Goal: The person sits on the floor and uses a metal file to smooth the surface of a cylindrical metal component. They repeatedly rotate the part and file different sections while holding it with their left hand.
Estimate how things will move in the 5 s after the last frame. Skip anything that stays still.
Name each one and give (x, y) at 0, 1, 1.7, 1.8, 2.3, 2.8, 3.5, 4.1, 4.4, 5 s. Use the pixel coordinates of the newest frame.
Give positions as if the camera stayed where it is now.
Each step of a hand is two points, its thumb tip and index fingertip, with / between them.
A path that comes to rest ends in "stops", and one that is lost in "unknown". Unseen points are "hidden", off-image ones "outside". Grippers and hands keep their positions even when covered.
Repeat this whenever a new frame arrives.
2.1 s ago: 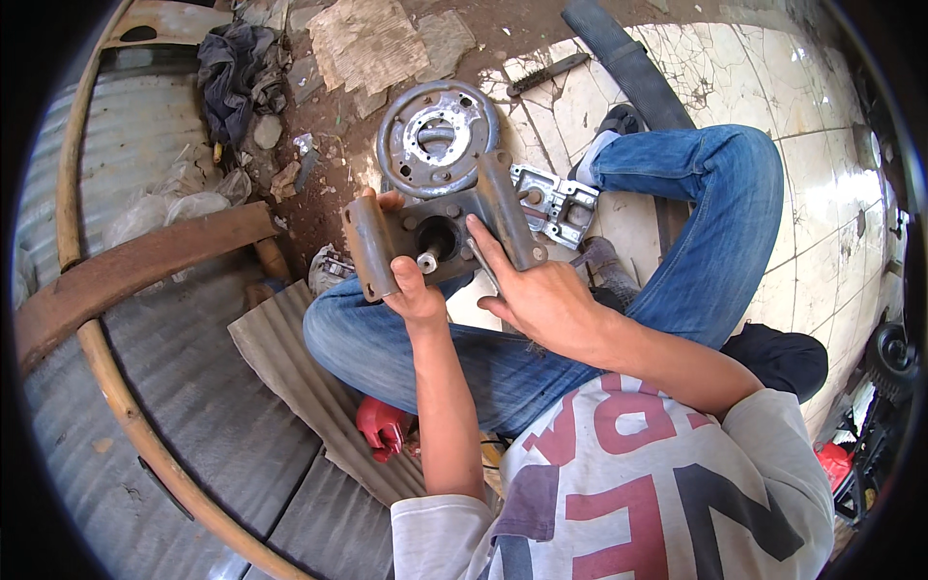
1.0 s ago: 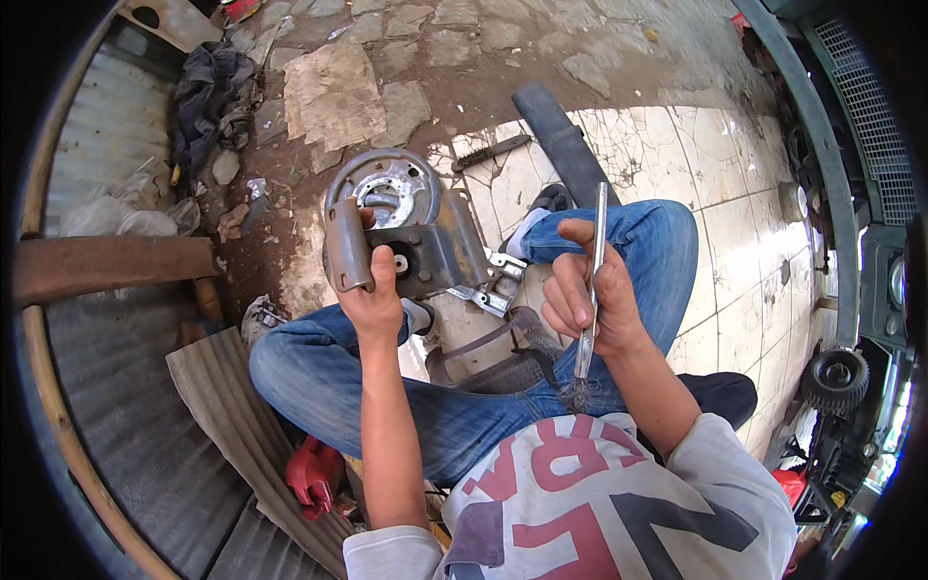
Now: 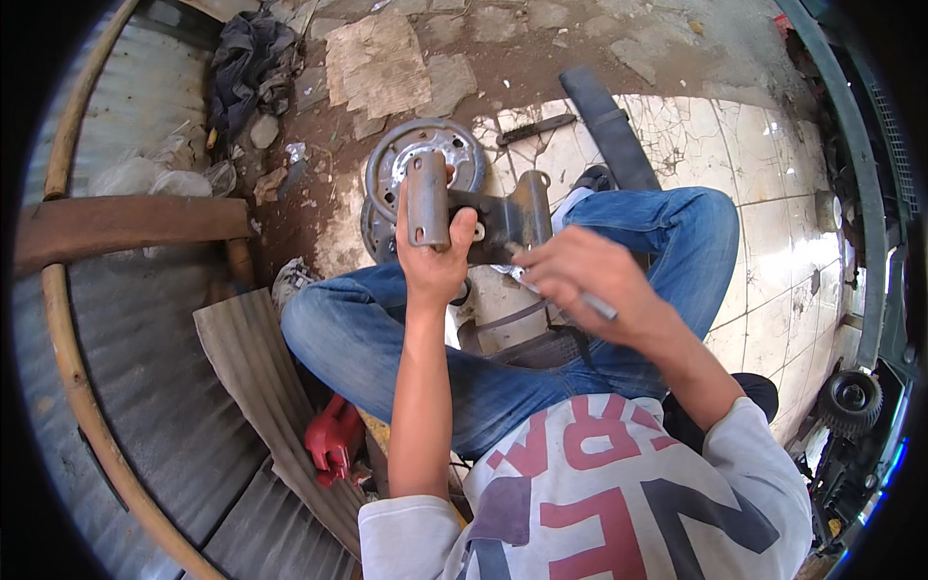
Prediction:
rusty metal bracket with central shaft: (476, 220) (494, 150) (494, 194) (480, 195) (494, 223) (498, 216) (500, 212) (495, 213) stops
slim metal rod tool with wire bristle end: (568, 286) (583, 178) (591, 243) (604, 249) (598, 247) (569, 257) (583, 216) (580, 278) (583, 253) (602, 261)
left hand: (475, 208)/(439, 167) (486, 82)/(477, 83) (485, 151)/(453, 141) (465, 162)/(439, 152) (485, 194)/(457, 174) (492, 192)/(458, 165) (493, 199)/(458, 172) (485, 189)/(448, 161) (502, 197)/(459, 148) (484, 193)/(452, 140)
right hand: (543, 282)/(535, 271) (560, 152)/(542, 152) (575, 226)/(555, 220) (594, 237)/(561, 232) (575, 230)/(556, 229) (556, 302)/(534, 288) (580, 197)/(538, 204) (571, 268)/(556, 283) (553, 229)/(539, 240) (582, 233)/(558, 256)

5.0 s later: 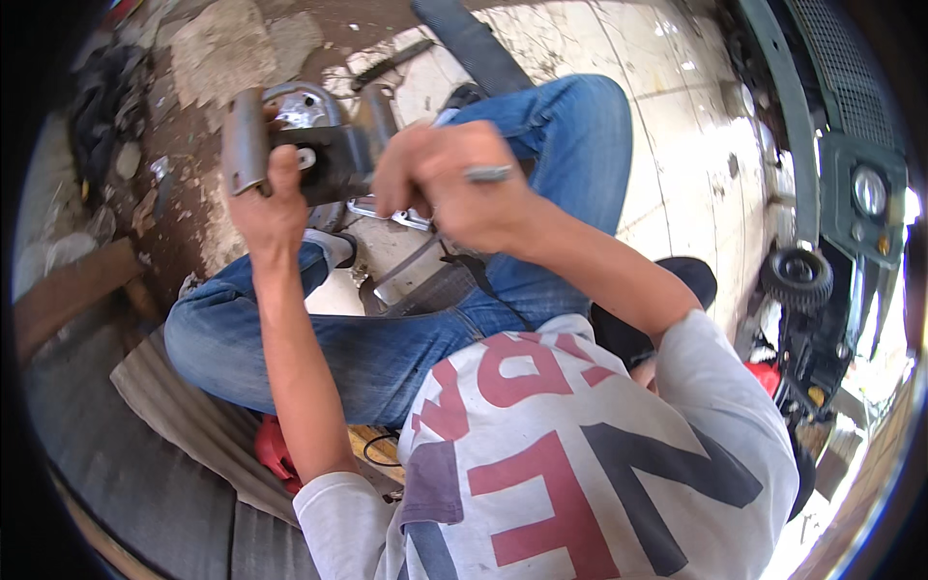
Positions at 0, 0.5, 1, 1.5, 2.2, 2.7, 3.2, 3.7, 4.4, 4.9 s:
rusty metal bracket with central shaft: (315, 154) (294, 168) (303, 167) (291, 168) (281, 164) (293, 158) (302, 164) (291, 152) stops
slim metal rod tool with wire bristle end: (442, 175) (423, 154) (445, 184) (425, 201) (428, 169) (381, 182) (378, 196) (449, 157) (470, 148) (463, 145)
left hand: (289, 142)/(263, 97) (246, 163)/(249, 123) (242, 219)/(238, 136) (232, 222)/(222, 143) (233, 211)/(217, 141) (261, 203)/(243, 131) (256, 208)/(248, 132) (265, 194)/(237, 135) (273, 179)/(233, 122) (278, 172)/(235, 118)
right hand: (398, 147)/(391, 184) (382, 119)/(367, 173) (397, 143)/(386, 202) (399, 156)/(374, 219) (385, 175)/(375, 164) (328, 188)/(321, 178) (327, 205)/(347, 197) (479, 134)/(420, 145) (537, 169)/(491, 144) (512, 175)/(491, 180)

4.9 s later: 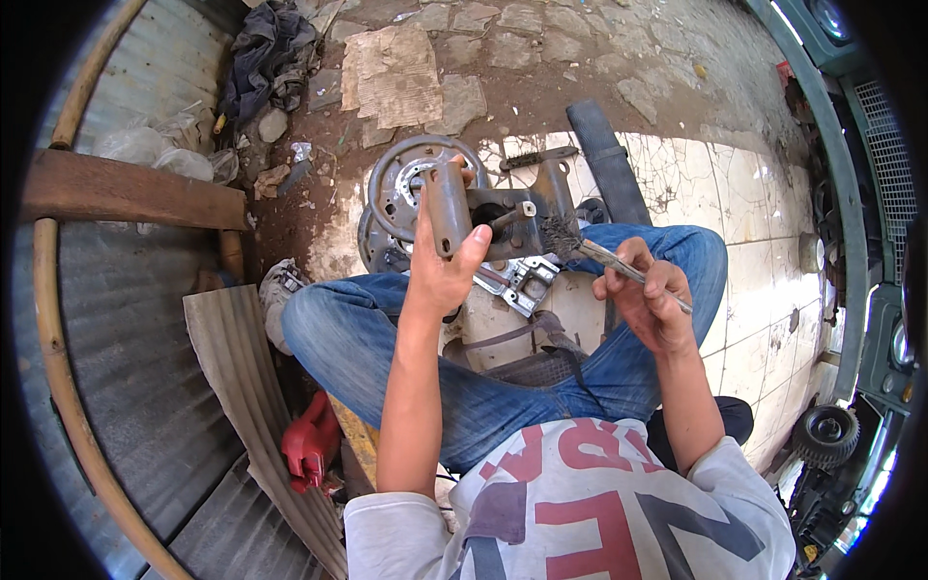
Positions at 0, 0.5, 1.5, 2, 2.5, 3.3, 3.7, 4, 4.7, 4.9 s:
rusty metal bracket with central shaft: (496, 217) (493, 216) (485, 220) (489, 222) (484, 223) (471, 238) (472, 234) (488, 235) (487, 221) (487, 216)
slim metal rod tool with wire bristle end: (618, 264) (608, 288) (615, 278) (616, 259) (602, 226) (529, 203) stops
flat brown metal file: hidden hidden hidden hidden hidden (492, 251) (492, 251) (509, 278) (526, 254) (567, 197)
left hand: (488, 228)/(453, 162) (477, 230)/(440, 166) (465, 230)/(416, 166) (468, 239)/(415, 174) (459, 244)/(404, 180) (415, 258)/(394, 194) (423, 255)/(395, 192) (446, 261)/(414, 193) (447, 238)/(415, 178) (444, 221)/(419, 165)
right hand: (656, 299)/(643, 298) (619, 311)/(595, 302) (638, 284)/(621, 278) (650, 262)/(625, 261) (594, 226)/(583, 214) (529, 209)/(530, 201) (497, 278)/(500, 273) (487, 310)/(491, 301) (525, 270)/(524, 262) (556, 214)/(560, 202)

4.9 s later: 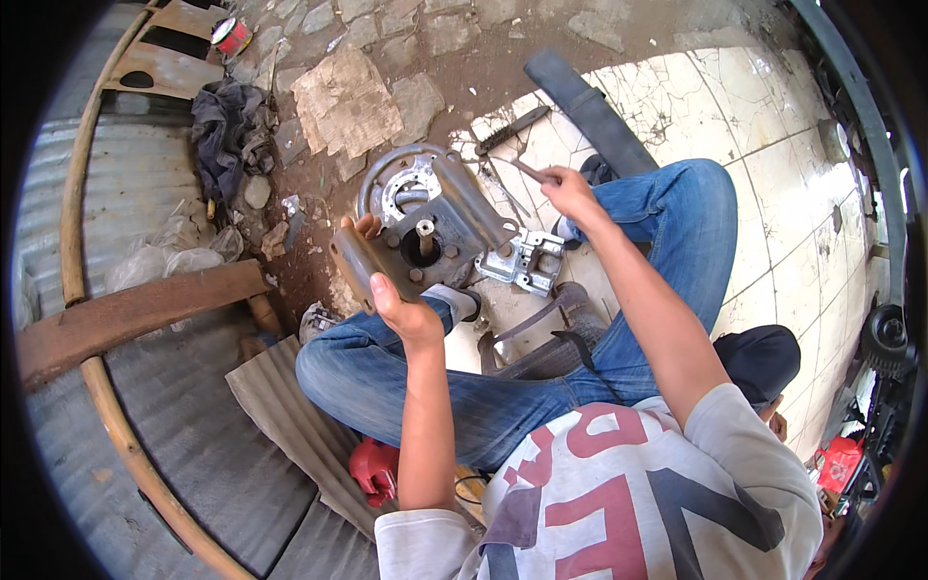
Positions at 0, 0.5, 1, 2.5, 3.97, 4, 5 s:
rusty metal bracket with central shaft: (423, 245) (417, 252) (412, 242) (441, 254) stops
flat brown metal file: (534, 173) (522, 199) (435, 277) (477, 272) (496, 270) (500, 277) (498, 257)
left hand: (374, 273)/(349, 219) (376, 281)/(348, 230) (392, 266)/(355, 224) (412, 289)/(377, 232) (407, 310)/(377, 239) (401, 311)/(376, 237) (399, 301)/(373, 237)
right hand: (539, 187)/(540, 172) (530, 215)/(533, 185) (524, 259)/(480, 226) (507, 313)/(488, 241) (513, 308)/(483, 242) (513, 311)/(483, 247) (492, 307)/(477, 236)

